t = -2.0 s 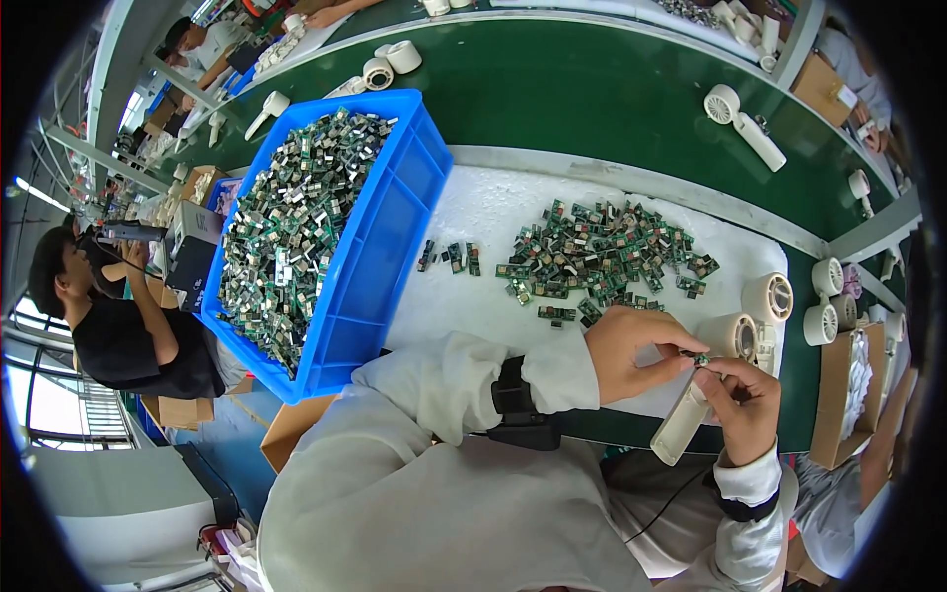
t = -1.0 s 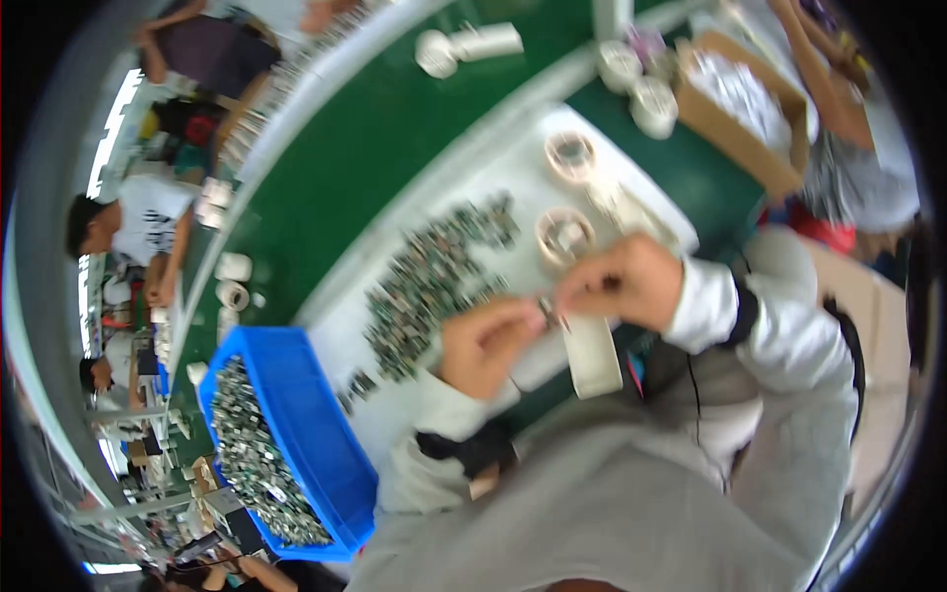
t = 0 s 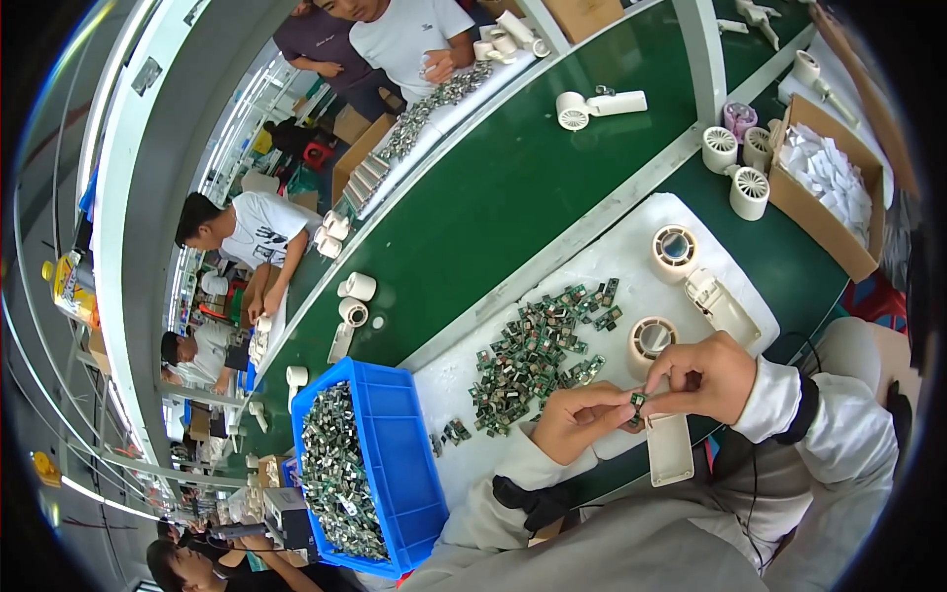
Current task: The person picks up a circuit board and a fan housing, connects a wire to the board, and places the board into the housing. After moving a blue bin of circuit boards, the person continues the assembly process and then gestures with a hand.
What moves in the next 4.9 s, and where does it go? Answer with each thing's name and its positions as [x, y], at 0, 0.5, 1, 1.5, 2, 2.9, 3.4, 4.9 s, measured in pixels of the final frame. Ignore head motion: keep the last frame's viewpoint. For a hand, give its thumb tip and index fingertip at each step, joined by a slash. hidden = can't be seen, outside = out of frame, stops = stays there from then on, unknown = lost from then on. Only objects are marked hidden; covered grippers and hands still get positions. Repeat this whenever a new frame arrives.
cream fan housing: [661, 400] [644, 381] [627, 380] [620, 384] [627, 384] [631, 382] [641, 375] [663, 372]
small green circuit board: [638, 400] [620, 380] [617, 382] [611, 384] [616, 386] [617, 394] [624, 382] [641, 384]
left hand: [620, 416]/[636, 393] [610, 401]/[619, 377] [597, 395]/[601, 369] [597, 401]/[601, 374] [600, 405]/[605, 376] [604, 393]/[608, 368] [608, 398]/[613, 374] [529, 334]/[475, 254]
right hand: [653, 411]/[655, 388] [641, 396]/[641, 374] [656, 411]/[638, 402] [648, 411]/[636, 397] [644, 414]/[631, 402] [639, 400]/[625, 376] [649, 384]/[653, 349] [657, 385]/[679, 378]

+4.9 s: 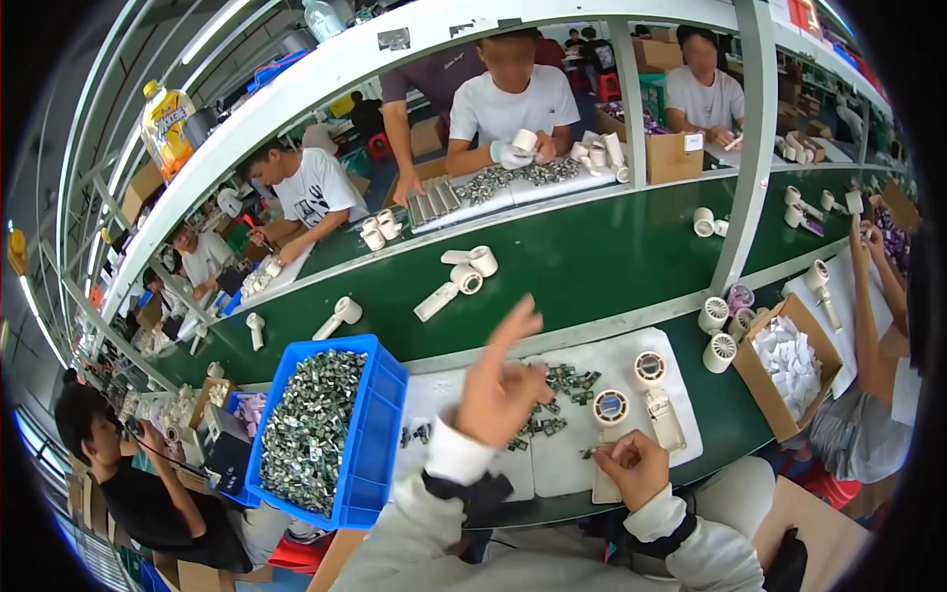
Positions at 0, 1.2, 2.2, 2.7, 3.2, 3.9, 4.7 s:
cream fan housing: [608, 447] [619, 443] [771, 222] stops
cream fan housing: [657, 400] [657, 400] [657, 400] [622, 403] [629, 378] [614, 379] [655, 406]
cream fan housing: [471, 259] [471, 259] [471, 259] [502, 245] [535, 228] [665, 309] [746, 301]
small green circuit board: [587, 453] [611, 430] hidden hidden hidden hidden hidden
left hand: [541, 377]/[532, 311] [557, 399]/[564, 369] [568, 415]/[572, 403] [602, 431]/[601, 435] [596, 434]/[599, 435] [606, 461]/[614, 458] [666, 481]/[670, 474]
right hand: [599, 458]/[617, 459] [625, 443]/[630, 430] [540, 264]/[540, 253] [551, 263]/[540, 232] [586, 261]/[594, 224] [703, 321]/[706, 292] [687, 346]/[708, 306]

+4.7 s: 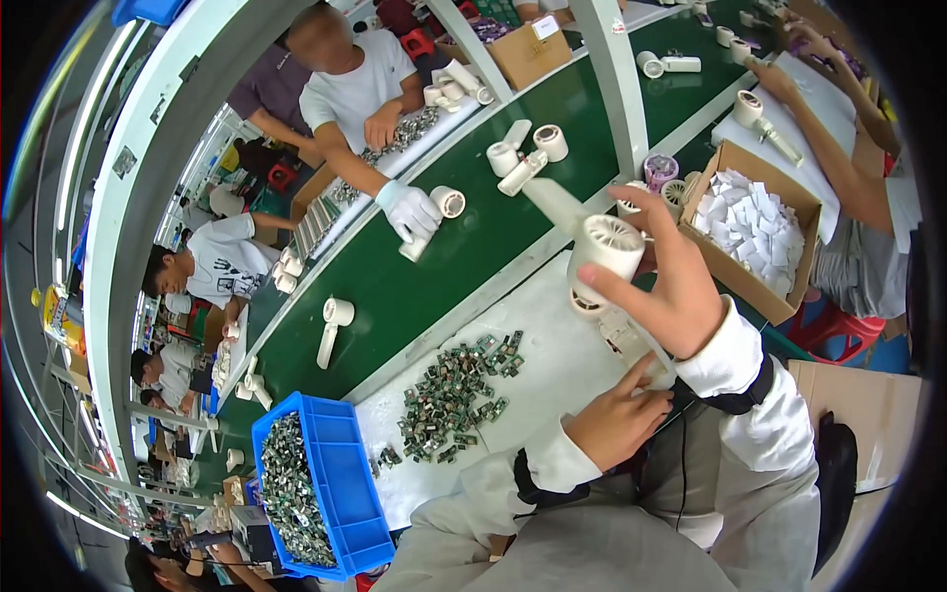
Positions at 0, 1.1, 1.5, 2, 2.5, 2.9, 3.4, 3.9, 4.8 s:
cream fan housing: [584, 234] [571, 437] [585, 431] [563, 392] [558, 390] [558, 388] [553, 386] [550, 397] [547, 408]
small green circuit board: hidden [571, 449] [549, 446] [536, 413] [547, 422] [536, 411] [527, 406] [517, 398] [534, 412]
left hand: [660, 418]/[662, 408] [569, 447]/[581, 428] [553, 454]/[556, 428] [544, 424]/[542, 402] [549, 434]/[548, 412] [544, 423]/[539, 401] [535, 418]/[532, 397] [518, 410]/[512, 385] [529, 427]/[533, 402]
right hand: [598, 274]/[614, 205] [553, 365]/[584, 359] [554, 406]/[571, 368] [561, 356]/[567, 320] [571, 410]/[560, 401] [565, 409]/[557, 398] [558, 398]/[559, 389] [555, 403]/[553, 393] [552, 417]/[547, 405]

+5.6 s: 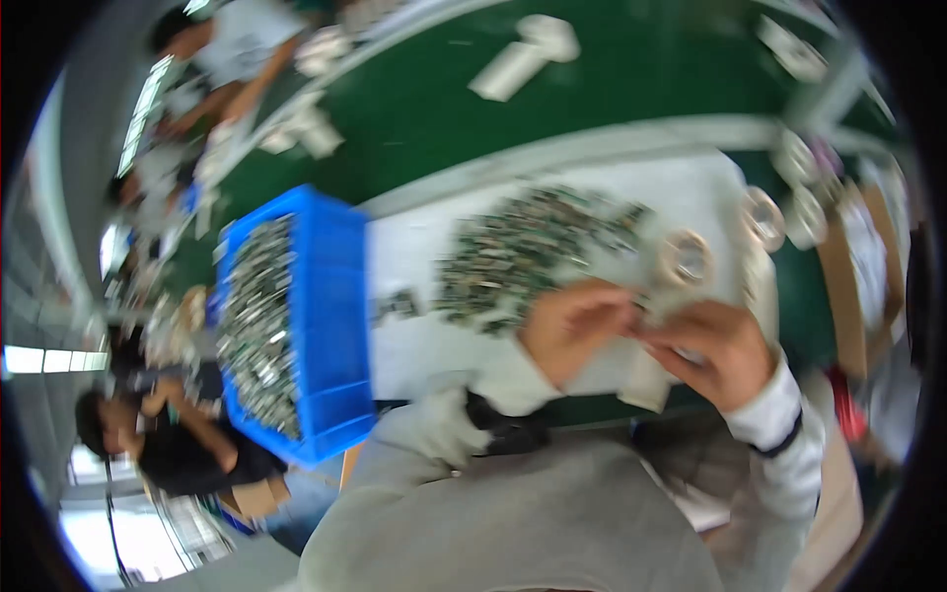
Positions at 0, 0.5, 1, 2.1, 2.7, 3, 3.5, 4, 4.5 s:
cream fan housing: [759, 266] [759, 266] [759, 266] [759, 266] [759, 266] [759, 266] [759, 266] [736, 274] [697, 301]
cream fan housing: [664, 320] [661, 330] [661, 335] [675, 320] [684, 323] [681, 328] [724, 106] stops
small green circuit board: [639, 314] [652, 297] [653, 300] [628, 296] [625, 285] [634, 286] hidden hidden hidden
left hand: [619, 320]/[631, 297] [638, 308]/[652, 286] [639, 309]/[651, 286] [614, 310]/[624, 288] [609, 305]/[623, 278] [620, 307]/[635, 276] [618, 242]/[624, 212] [607, 247]/[610, 231] [644, 276]/[649, 262]
right hand: [665, 354]/[653, 335] [663, 326]/[658, 313] [679, 322]/[671, 296] [653, 312]/[680, 296] [638, 298]/[670, 300] [648, 300]/[677, 296] [678, 48]/[693, 33] [731, 249]/[741, 197] [697, 315]/[702, 283]

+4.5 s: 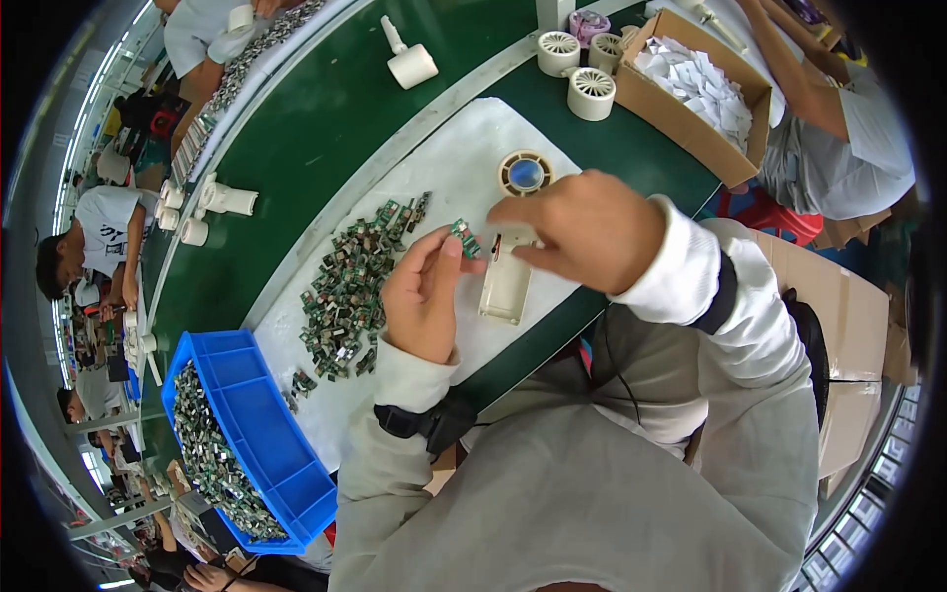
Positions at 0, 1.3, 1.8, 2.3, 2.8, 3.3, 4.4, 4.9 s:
cream fan housing: [513, 237] [518, 250] [529, 248] [537, 261] [532, 263] [519, 253] [513, 259] [504, 264]
small green circuit board: [465, 238] [471, 253] [477, 253] [488, 263] [482, 264] [464, 253] [472, 257] [474, 257]
left hand: [455, 248]/[461, 233] [467, 267]/[463, 241] [469, 270]/[468, 240] [476, 284]/[481, 251] [473, 287]/[479, 259] [460, 271]/[461, 242] [470, 281]/[465, 248] [468, 280]/[462, 247]
right hand: [528, 249]/[515, 219] [501, 261]/[498, 246] [508, 262]/[504, 247] [513, 272]/[506, 256] [503, 269]/[500, 255] [502, 266]/[489, 255] [499, 262]/[496, 250] [500, 262]/[505, 251]

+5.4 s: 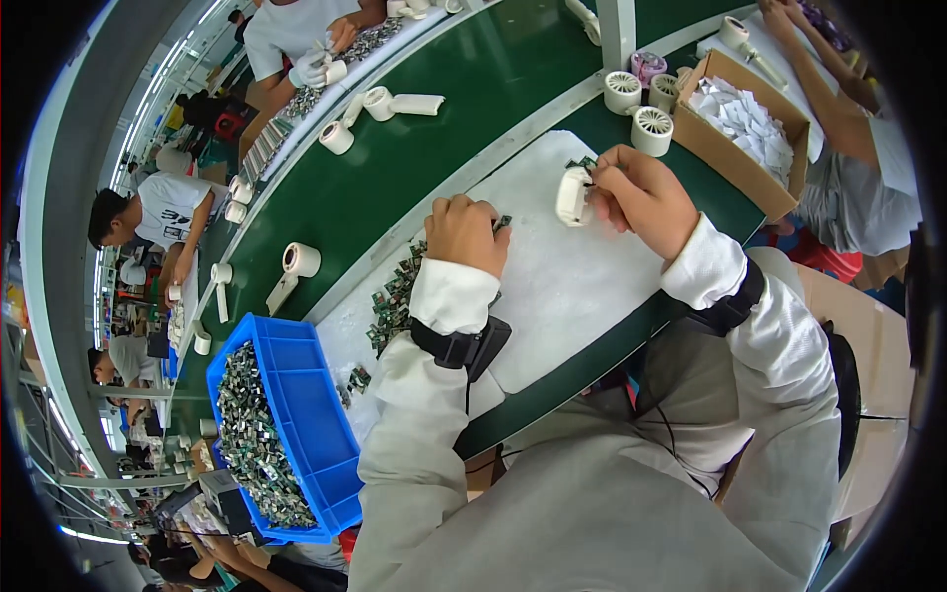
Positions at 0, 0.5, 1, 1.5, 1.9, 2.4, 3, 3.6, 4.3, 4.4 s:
cream fan housing: [574, 197] [569, 118] [391, 136] stops
cream fan housing: [400, 104] [400, 104] [424, 92] [442, 83] [494, 147] [528, 223] [555, 252] [546, 264] [550, 269] [548, 275]
small green circuit board: [582, 164] [547, 110] hidden hidden hidden hidden hidden hidden hidden hidden
small green circuit board: hidden hidden hidden hidden hidden hidden [551, 322] [560, 323] [506, 284] [505, 279]
left hand: [499, 229]/[491, 212] [586, 344]/[591, 323] [547, 351]/[510, 270] [544, 330]/[507, 284] [607, 326]/[603, 309] [622, 336]/[642, 306] [553, 334]/[559, 303] [559, 337]/[565, 303] [518, 300]/[508, 270] [513, 296]/[502, 266]
right hand: [602, 173]/[597, 183] [554, 99]/[551, 110] [357, 134]/[356, 116] [468, 106]/[481, 85] [529, 139]/[530, 117] [552, 255]/[514, 226] [571, 282]/[548, 272] [571, 291]/[548, 280] [544, 283]/[546, 270] [539, 285]/[538, 273]

